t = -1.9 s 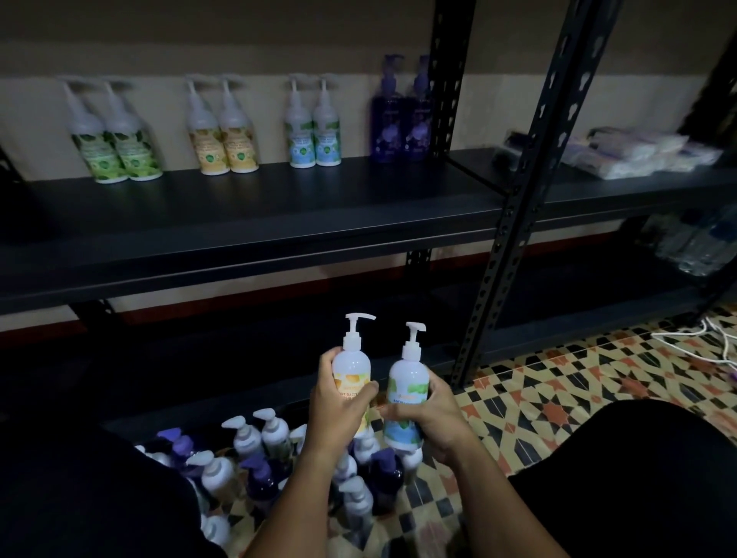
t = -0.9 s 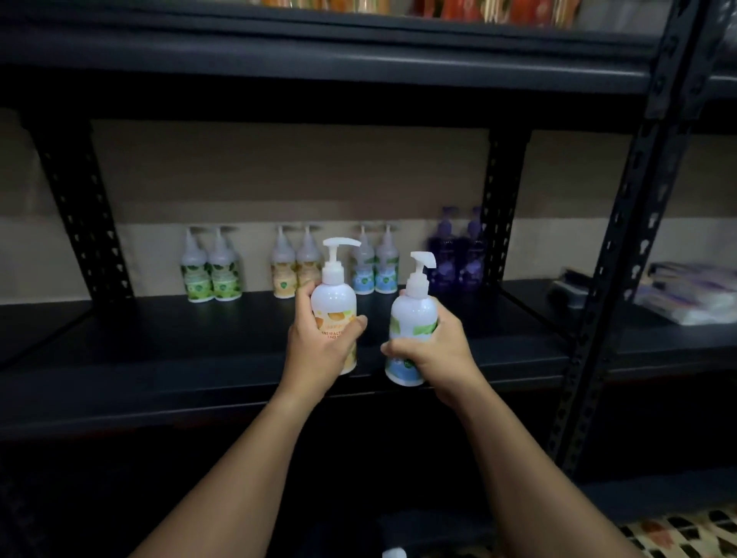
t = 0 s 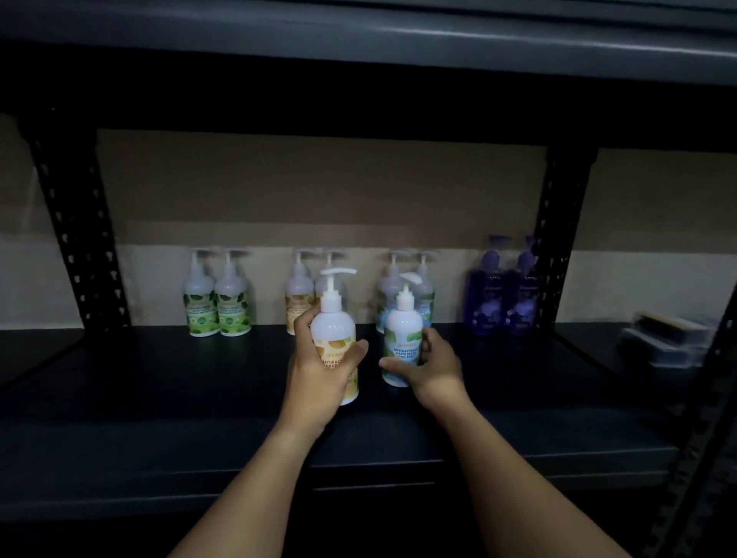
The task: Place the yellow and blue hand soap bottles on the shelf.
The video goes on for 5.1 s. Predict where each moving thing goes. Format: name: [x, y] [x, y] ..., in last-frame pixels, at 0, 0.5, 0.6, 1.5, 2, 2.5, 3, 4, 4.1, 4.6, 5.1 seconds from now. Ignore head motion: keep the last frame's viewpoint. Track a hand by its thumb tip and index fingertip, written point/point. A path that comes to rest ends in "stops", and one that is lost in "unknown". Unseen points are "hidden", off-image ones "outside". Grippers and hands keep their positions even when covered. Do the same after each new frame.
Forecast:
white pump soap bottle with yellow label: [335, 346] [333, 342] [333, 342] [332, 342] [327, 343] [325, 339] [328, 316] [316, 303] stops
white pump soap bottle with blue label: [403, 341] [397, 318] [397, 317] stops
left hand: [363, 344]/[331, 313] [362, 334]/[332, 306] [362, 334]/[331, 306] [360, 335]/[331, 306] [355, 338]/[324, 304] [349, 351]/[314, 309] [349, 341]/[324, 318] [382, 268]/[383, 247] [399, 257]/[403, 238] [408, 258]/[406, 262] [406, 270]/[391, 269]
right hand: [379, 366]/[401, 341] [378, 347]/[400, 330] [376, 347]/[400, 330] [380, 338]/[403, 324] [383, 343]/[403, 324] [383, 344]/[403, 325] [381, 338]/[402, 325] [379, 335]/[401, 321] [380, 334]/[402, 321] [382, 336]/[403, 321] [380, 341]/[402, 323]

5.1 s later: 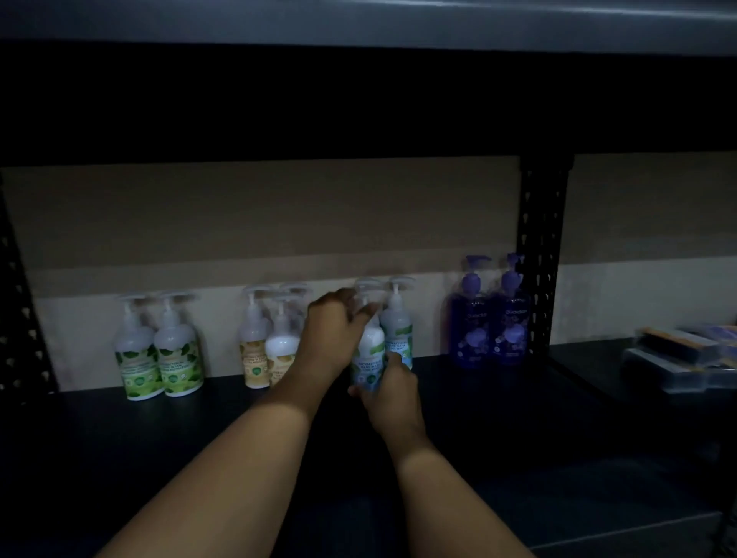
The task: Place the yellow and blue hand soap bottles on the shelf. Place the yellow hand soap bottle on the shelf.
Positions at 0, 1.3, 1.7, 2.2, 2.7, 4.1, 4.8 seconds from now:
left hand: [373, 305]/[357, 303] outside outside outside outside outside outside
right hand: [352, 388]/[377, 364] outside outside outside outside outside outside

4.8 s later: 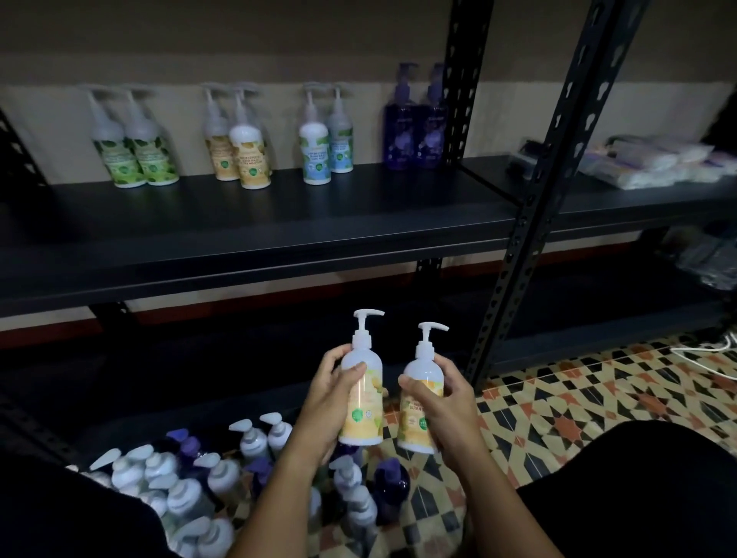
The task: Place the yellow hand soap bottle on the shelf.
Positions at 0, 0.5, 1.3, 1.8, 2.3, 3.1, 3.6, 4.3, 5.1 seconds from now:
white pump soap bottle with yellow label: [362, 391] [300, 306] [172, 177] [173, 166] [174, 169] [185, 181] [198, 172] [218, 159] [220, 158]
white pump soap bottle with yellow label: [421, 400] [367, 317] [251, 196] [249, 172] stops
left hand: [365, 366]/[359, 350] [333, 296]/[318, 276] [207, 163]/[187, 150] [199, 146]/[184, 134] [198, 149]/[183, 140] [210, 162]/[189, 148] [220, 165]/[185, 136] [236, 189]/[223, 164] [225, 179]/[209, 155]
right hand: [401, 380]/[416, 357] [351, 292]/[363, 262] [215, 173]/[244, 140] [209, 178]/[243, 136] [222, 184]/[258, 157] [241, 207]/[275, 176] [240, 205]/[268, 190] [240, 201]/[272, 177] [239, 201]/[271, 177]

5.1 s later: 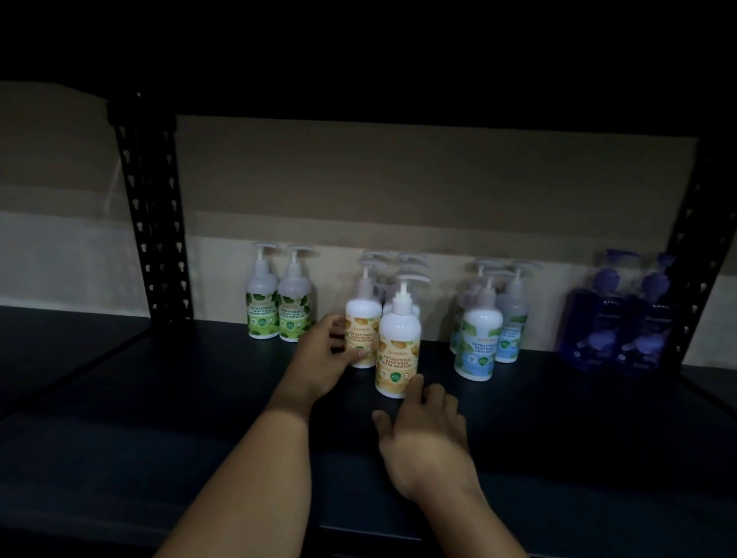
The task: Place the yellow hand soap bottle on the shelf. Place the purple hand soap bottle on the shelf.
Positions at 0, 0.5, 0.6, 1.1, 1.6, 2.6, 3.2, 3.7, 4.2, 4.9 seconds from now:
left hand: [363, 354]/[353, 324] [363, 353]/[347, 322] [363, 355]/[349, 321] [366, 357]/[347, 321] [361, 399]/[347, 383] outside outside outside outside outside
right hand: [380, 404]/[424, 370] [380, 403]/[424, 369] [380, 403]/[424, 369] [378, 404]/[422, 370] [389, 424]/[413, 419] outside outside outside outside outside

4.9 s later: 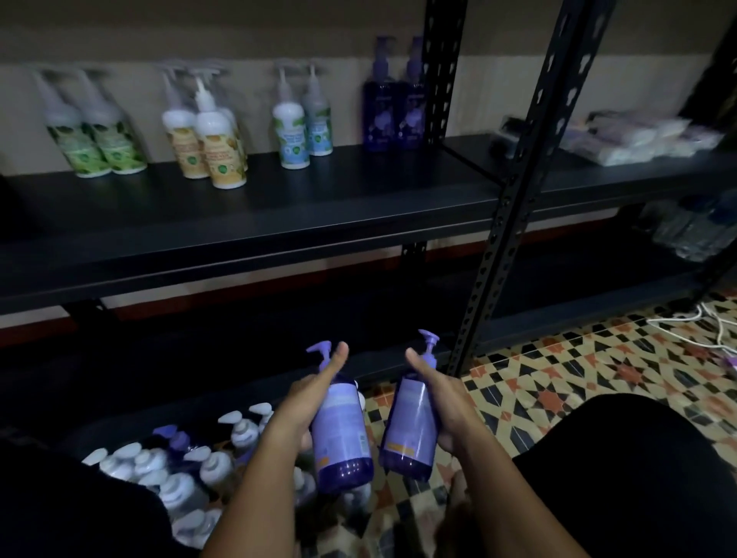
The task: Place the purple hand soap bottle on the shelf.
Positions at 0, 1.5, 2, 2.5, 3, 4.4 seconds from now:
purple pump soap bottle: [340, 429] [342, 418] [340, 412] [340, 404] [344, 398] [364, 136]
purple pump soap bottle: [412, 421] [405, 408] [412, 404] [414, 404] [406, 407] [438, 150]
left hand: [354, 349]/[351, 383] [374, 408]/[336, 364] [369, 387]/[354, 370] [345, 372]/[353, 370] [354, 373]/[346, 350] [399, 126]/[355, 82]
right hand: [399, 360]/[402, 382] [397, 387]/[396, 383] [401, 388]/[394, 382] [397, 393]/[399, 383] [393, 390]/[392, 381] [410, 157]/[445, 115]

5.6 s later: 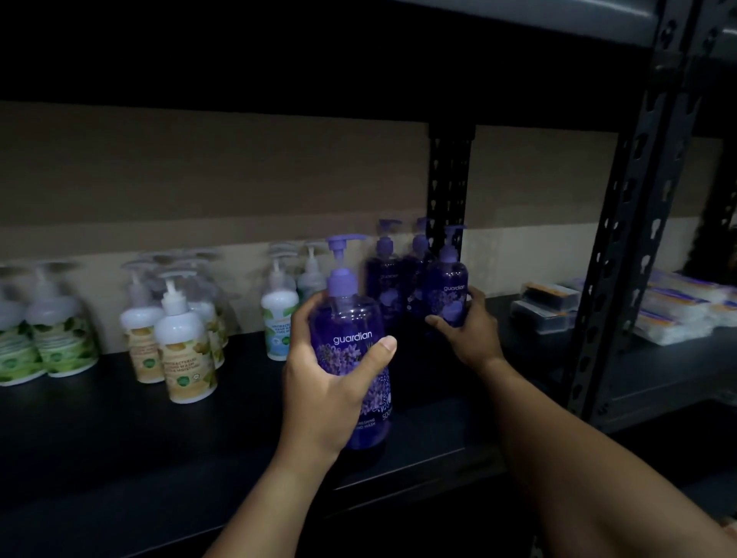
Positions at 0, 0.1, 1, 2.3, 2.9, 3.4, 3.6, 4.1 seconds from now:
purple pump soap bottle: [350, 364] [349, 364] [339, 363] [411, 327] [399, 295] [402, 293] [400, 294] [402, 299]
left hand: [391, 342]/[337, 294] [389, 344]/[338, 294] [381, 345]/[327, 293] [436, 337]/[394, 278] [418, 330]/[385, 283] [427, 323]/[386, 289] [424, 325]/[386, 290] [411, 351]/[376, 323]
right hand: [429, 321]/[456, 293] [428, 320]/[454, 292] [429, 315]/[458, 294] [445, 372]/[465, 337] [446, 366]/[463, 331] [444, 367]/[458, 338] [444, 368]/[459, 338] [446, 368]/[451, 351]

